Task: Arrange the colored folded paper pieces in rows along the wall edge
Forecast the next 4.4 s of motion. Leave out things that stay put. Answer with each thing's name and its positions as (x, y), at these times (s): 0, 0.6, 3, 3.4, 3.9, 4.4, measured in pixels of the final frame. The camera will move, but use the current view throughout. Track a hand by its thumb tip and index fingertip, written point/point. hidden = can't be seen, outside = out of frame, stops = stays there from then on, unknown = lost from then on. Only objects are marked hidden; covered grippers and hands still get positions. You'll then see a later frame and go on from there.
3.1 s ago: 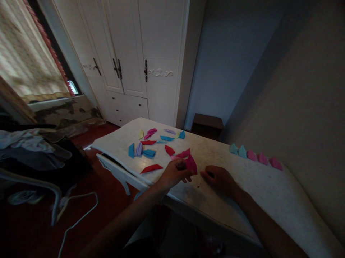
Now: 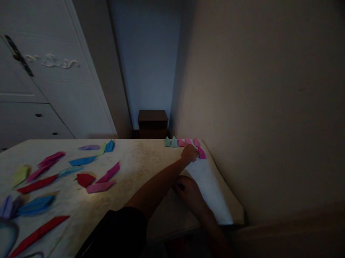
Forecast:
magenta folded paper piece: (52, 158) (52, 158) hidden (41, 168) (66, 199) (71, 196)
left hand: (200, 155)/(198, 156) (201, 152)/(198, 158) (76, 210)/(85, 207) (61, 206)/(74, 202) (72, 206)/(88, 193) (81, 201)/(88, 190)

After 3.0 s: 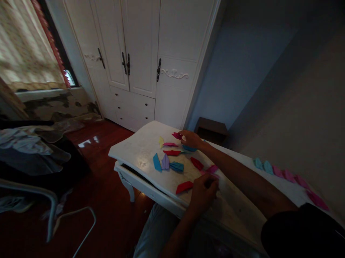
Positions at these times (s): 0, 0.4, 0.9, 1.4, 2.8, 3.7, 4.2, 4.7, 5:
magenta folded paper piece: hidden (201, 144) (225, 173) (220, 171) (277, 180) (301, 188) (300, 186) (302, 186) (304, 192)
left hand: (217, 183)/(220, 183) (213, 174)/(213, 176) (226, 179)/(220, 174) (224, 178)/(218, 172) (242, 190)/(236, 187) (251, 192)/(245, 191) (251, 195)/(247, 194) (251, 198)/(251, 199) (247, 202)/(249, 203)

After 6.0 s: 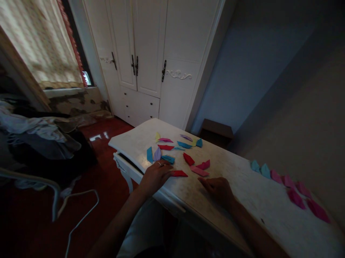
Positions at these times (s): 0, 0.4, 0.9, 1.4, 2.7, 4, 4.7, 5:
lavender folded paper piece: (157, 154) (159, 154) (157, 149) (163, 152) (168, 164) (160, 155) (168, 155) (169, 158)
left hand: (172, 172)/(173, 168) (161, 162)/(159, 155) (154, 153)/(153, 151) (158, 153)/(157, 159) (166, 165)/(159, 170) (157, 158)/(155, 156) (164, 163)/(163, 162) (171, 149)/(168, 148)

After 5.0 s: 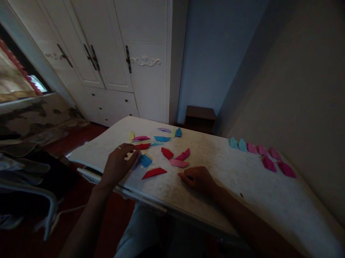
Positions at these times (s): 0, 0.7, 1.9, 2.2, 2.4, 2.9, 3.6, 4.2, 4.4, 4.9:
blue folded paper piece: (146, 161) (146, 161) (148, 160) (150, 158) (152, 158) (153, 155) (160, 152) (193, 158) (216, 158) (257, 163)
left hand: (138, 150)/(138, 149) (142, 153)/(142, 147) (145, 165)/(149, 158) (147, 163)/(150, 151) (150, 161)/(152, 153) (149, 159)/(152, 157) (155, 156)/(156, 151) (192, 149)/(187, 147) (217, 149)/(212, 145) (259, 156)/(259, 157)
right hand: (180, 174)/(190, 183) (180, 175)/(189, 184) (180, 175)/(190, 184) (180, 176)/(190, 184) (180, 175)/(190, 184) (180, 176)/(189, 184) (180, 176)/(189, 184) (192, 180)/(201, 191) (210, 187)/(219, 201) (279, 199)/(276, 217)

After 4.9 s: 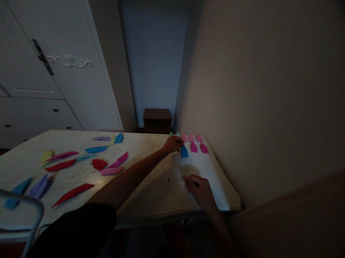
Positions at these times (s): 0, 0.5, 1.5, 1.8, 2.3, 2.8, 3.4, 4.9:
blue folded paper piece: (119, 138) (119, 138) (119, 138) (119, 138) (120, 141) (135, 140) (174, 149) (161, 155)
left hand: (183, 145)/(184, 146) (185, 140)/(185, 139) (115, 186)/(102, 197) (102, 183)/(89, 196) (99, 182)/(86, 195) (99, 182)/(86, 196) (105, 182)/(90, 196) (43, 206)/(30, 224)
right hand: (185, 175)/(187, 190) (188, 173)/(189, 187) (144, 155)/(150, 163) (119, 144)/(121, 140) (118, 145)/(122, 144) (138, 144)/(138, 141) (178, 156)/(175, 153) (147, 171)/(154, 177)

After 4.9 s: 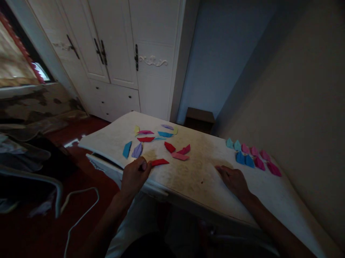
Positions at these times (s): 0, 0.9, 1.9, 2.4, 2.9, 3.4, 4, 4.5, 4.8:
small red folded paper piece: (170, 147) (170, 147) (165, 150) (164, 151) (164, 149) (165, 149) (166, 147) (182, 148) (211, 147)
left hand: (151, 163)/(145, 171) (163, 153)/(163, 150) (166, 155)/(165, 157) (167, 155)/(163, 158) (162, 155)/(164, 156) (166, 154)/(163, 152) (163, 151)/(162, 143) (183, 150)/(182, 145) (210, 148)/(207, 146)
right hand: (218, 168)/(216, 175) (183, 167)/(191, 176) (184, 169)/(192, 177) stops

